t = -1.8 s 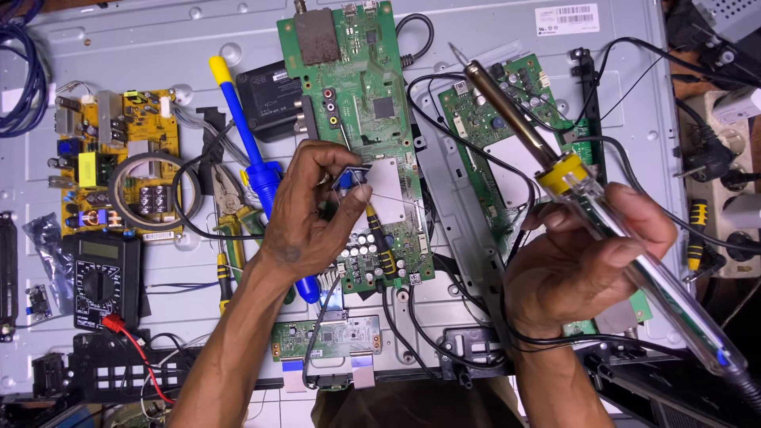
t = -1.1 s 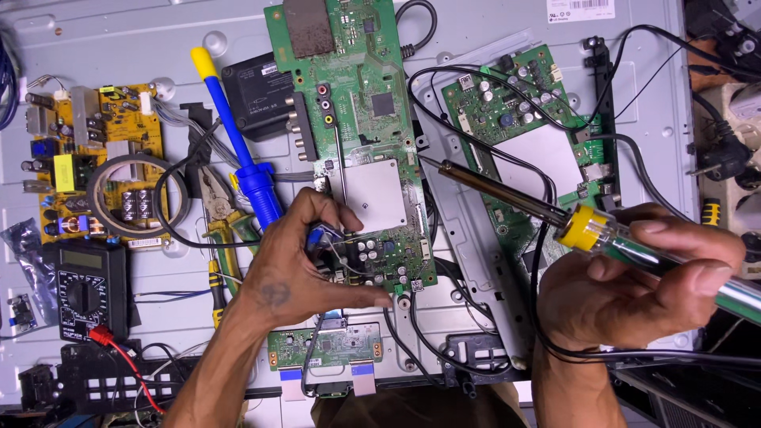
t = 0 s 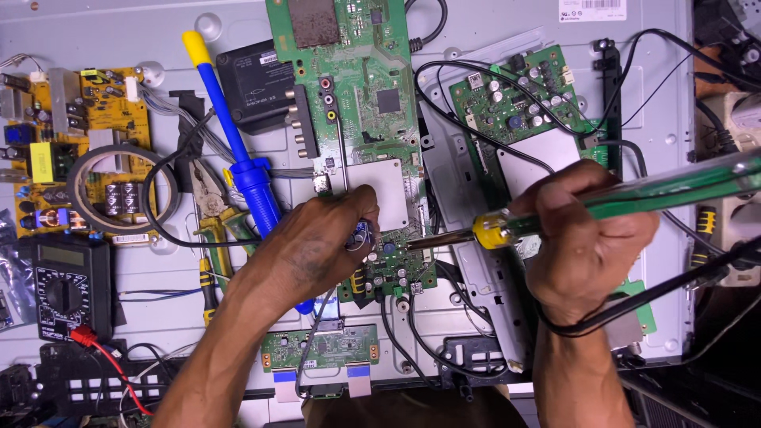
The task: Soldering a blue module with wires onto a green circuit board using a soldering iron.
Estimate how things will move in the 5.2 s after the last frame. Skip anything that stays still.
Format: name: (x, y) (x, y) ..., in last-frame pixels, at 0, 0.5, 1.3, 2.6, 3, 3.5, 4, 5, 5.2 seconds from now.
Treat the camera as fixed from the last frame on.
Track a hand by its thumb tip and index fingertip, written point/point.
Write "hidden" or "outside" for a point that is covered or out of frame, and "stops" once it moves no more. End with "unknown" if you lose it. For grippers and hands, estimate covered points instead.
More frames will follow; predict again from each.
soldering iron with clear handle and yellow collar: (529, 221) (503, 201) (495, 197) (508, 231) (470, 230) (463, 236) (509, 230) (472, 243) (456, 247)
small blue module with wires: (360, 235) (355, 236) (361, 232) (326, 255) (381, 382) (406, 372) outside (442, 343) (440, 347)
long yellow and black screwdriver: (358, 273) (358, 273) (358, 273) (358, 273) (358, 273) (358, 273) (358, 273) (329, 276) (327, 278)
left hand: (352, 253)/(369, 232) (367, 249)/(372, 226) (364, 249)/(368, 225) (350, 243)/(333, 193) (353, 274)/(367, 218) (350, 284)/(395, 229) (361, 423)/(446, 260) (360, 221)/(356, 222) (357, 221)/(357, 218)
right hand: (555, 210)/(540, 233) (510, 189)/(488, 207) (495, 176)/(467, 201) (499, 278)/(504, 232) (452, 281)/(439, 231) (392, 288)/(436, 261) (429, 268)/(489, 246) (433, 303)/(448, 257) (424, 313)/(434, 265)

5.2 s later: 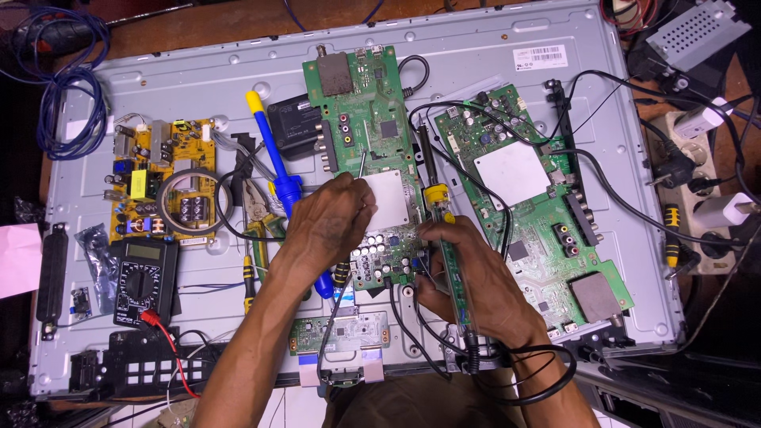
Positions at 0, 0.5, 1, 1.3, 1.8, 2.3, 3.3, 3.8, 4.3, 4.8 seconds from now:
soldering iron with clear handle and yellow collar: (442, 226) (432, 219) (425, 204) (426, 200) (462, 190) (441, 196) (470, 186) (460, 177) (442, 181) (478, 169)
small blue module with wires: (420, 262) hidden hidden hidden hidden hidden (338, 253) stops
long green circuit board with white heatsink: (371, 164) (371, 164) (371, 164) (371, 164) (371, 164) (367, 168) (309, 128) (246, 119) (137, 108) (219, 128)
long yellow and black screwdriver: (344, 259) (356, 200) (356, 200) (354, 223) (352, 234) (339, 229) stops
left hand: (368, 219)/(368, 216) (383, 249)/(380, 242) (381, 245)/(383, 242) (359, 227)/(349, 206) (362, 247)/(341, 258) (359, 228)/(334, 231) (291, 200)/(252, 172) (248, 216)/(186, 197) (163, 226)/(83, 216) (251, 256)/(169, 259)
right hand: (422, 284)/(425, 239) (410, 258)/(411, 242) (397, 248)/(419, 224) (398, 236)/(415, 215) (428, 224)/(449, 205) (413, 231)/(429, 210) (425, 220)/(459, 206) (411, 215)/(447, 202) (390, 221)/(430, 204) (415, 202)/(466, 195)

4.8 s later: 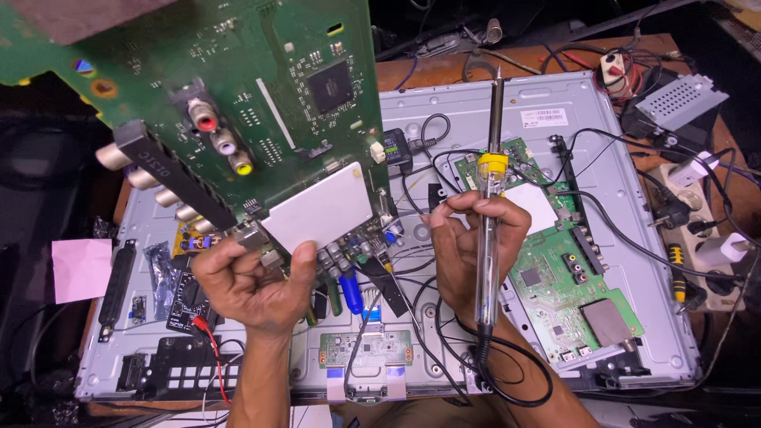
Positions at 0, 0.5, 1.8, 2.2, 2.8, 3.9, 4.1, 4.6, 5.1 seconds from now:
soldering iron with clear handle and yellow collar: (491, 193) (474, 202) (289, 212) (253, 225) (362, 206) (331, 233) (288, 245) (243, 290) (274, 319)
long green circuit board with white heatsink: (285, 160) (301, 165) (197, 238) (199, 242) (173, 259) stops
thin gray wire: hidden hidden hidden hidden hidden (270, 407) (270, 407) (270, 407) (195, 422)
left hand: (300, 262)/(238, 259) (334, 262)/(283, 262) (173, 291)/(155, 281) (167, 295)/(152, 280) (266, 273)/(270, 254) (277, 314)/(267, 307) (263, 329)/(253, 323) (235, 334)/(202, 353) (193, 348)/(193, 344)
right hand: (440, 219)/(482, 212) (429, 216)/(466, 216) (268, 254)/(289, 233) (239, 267)/(246, 240) (324, 247)/(352, 231) (303, 280)/(329, 261) (269, 295)/(291, 272) (255, 352)/(234, 317) (295, 363)/(277, 343)

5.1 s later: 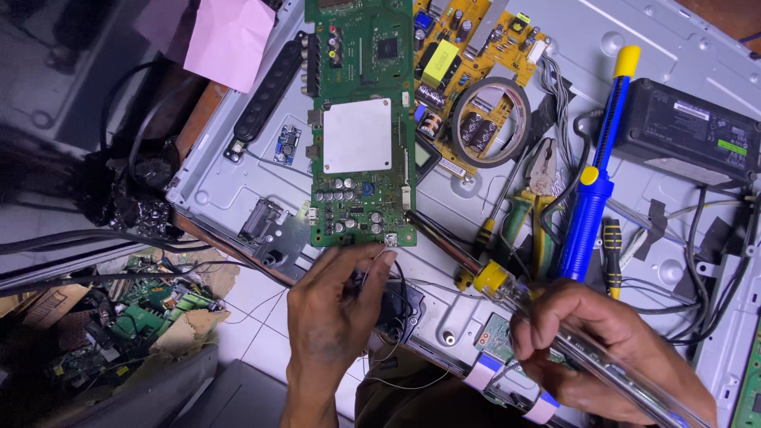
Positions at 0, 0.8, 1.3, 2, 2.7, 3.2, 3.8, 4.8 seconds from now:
soldering iron with clear handle and yellow collar: (523, 302) (516, 331) (514, 319) (514, 313) (515, 313) (513, 313) (593, 327) outside
thin gray wire: (398, 383) (399, 388) (405, 396) (403, 409) (403, 413) (401, 412) outside outside
left hand: (395, 268)/(387, 257) (366, 248)/(367, 241) (365, 247)/(364, 240) (364, 247)/(365, 241) (367, 246)/(363, 240) (362, 245)/(361, 240) (415, 319)/(412, 301) outside
right hand: (537, 379)/(541, 352) (540, 396)/(541, 377) (529, 375)/(532, 365) (543, 379)/(532, 359) (532, 375)/(534, 360) (533, 375)/(528, 361) (588, 394)/(618, 381) outside

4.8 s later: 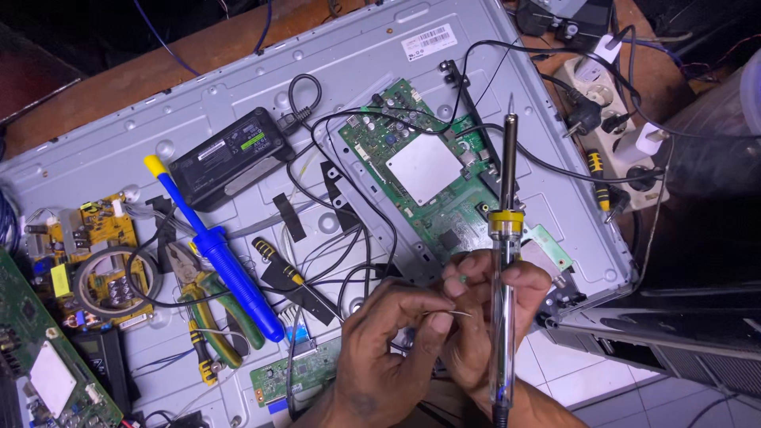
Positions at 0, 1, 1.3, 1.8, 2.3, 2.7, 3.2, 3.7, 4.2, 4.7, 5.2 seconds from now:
soldering iron with clear handle and yellow collar: (504, 256) (570, 247) (587, 251) (613, 257) (652, 266) (707, 283) (697, 278) (661, 260) (460, 195) (429, 146) (510, 100)
green circuit board on metal bracket: (442, 202) (442, 202) (442, 202) (442, 202) (442, 202) (442, 202) (442, 203) (492, 223) (492, 223) (492, 223) (468, 231)
thin gray wire: (458, 314) (474, 332) (481, 357) (494, 366) (524, 375) (554, 393) (550, 402) (521, 382) hidden hidden hidden
left hand: (441, 322)/(447, 312) (374, 244)/(396, 227) (404, 232)/(380, 230) (345, 133)/(337, 110) (343, 98)/(341, 51) (303, 129)/(297, 131) (350, 169)/(319, 158) (307, 251)/(314, 234) (303, 289)/(305, 285) (345, 233)/(345, 209) (354, 220)/(330, 203)
right hand: (458, 299)/(506, 291) (513, 295)/(582, 276) (526, 306)/(604, 282) (547, 313)/(629, 293) (579, 321)/(669, 305) (610, 342)/(739, 324) (615, 350)/(718, 316) (579, 315)/(676, 301) (409, 259)/(464, 211) (376, 228)/(425, 141) (441, 194)/(510, 95)

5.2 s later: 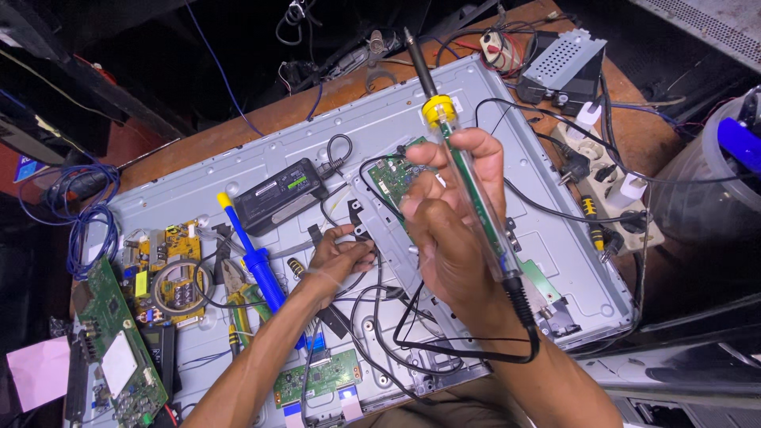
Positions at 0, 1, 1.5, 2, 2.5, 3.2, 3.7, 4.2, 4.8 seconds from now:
soldering iron with clear handle and yellow collar: (453, 147) (474, 152) (456, 158) (391, 169) (388, 170) (397, 161) (367, 178) (376, 172) (374, 174)
small blue module with wires: hidden (421, 254) (407, 261) (362, 272) (362, 270) (367, 263) (347, 277) stops
green circuit board on metal bracket: (434, 238) (414, 232) (377, 242) (336, 266) (337, 267) (344, 270) (333, 275) stops
long yellow and black screwdriver: (302, 273) (302, 273) hidden hidden hidden hidden hidden (181, 258) (249, 365)
left hand: (371, 251)/(354, 238) (369, 220)/(360, 217) (333, 218)/(319, 228) (291, 231)/(286, 235) (273, 248)/(301, 238) (294, 294)/(304, 282) (293, 296)/(285, 270) (208, 285)/(236, 277) (287, 405)/(287, 394)
right hand: (409, 207)/(457, 145) (436, 211)/(483, 157) (417, 216)/(463, 159) (364, 232)/(394, 178) (366, 232)/(392, 179) (372, 227)/(403, 175) (351, 239)/(368, 186) (353, 237)/(379, 184) (356, 241)/(375, 184)

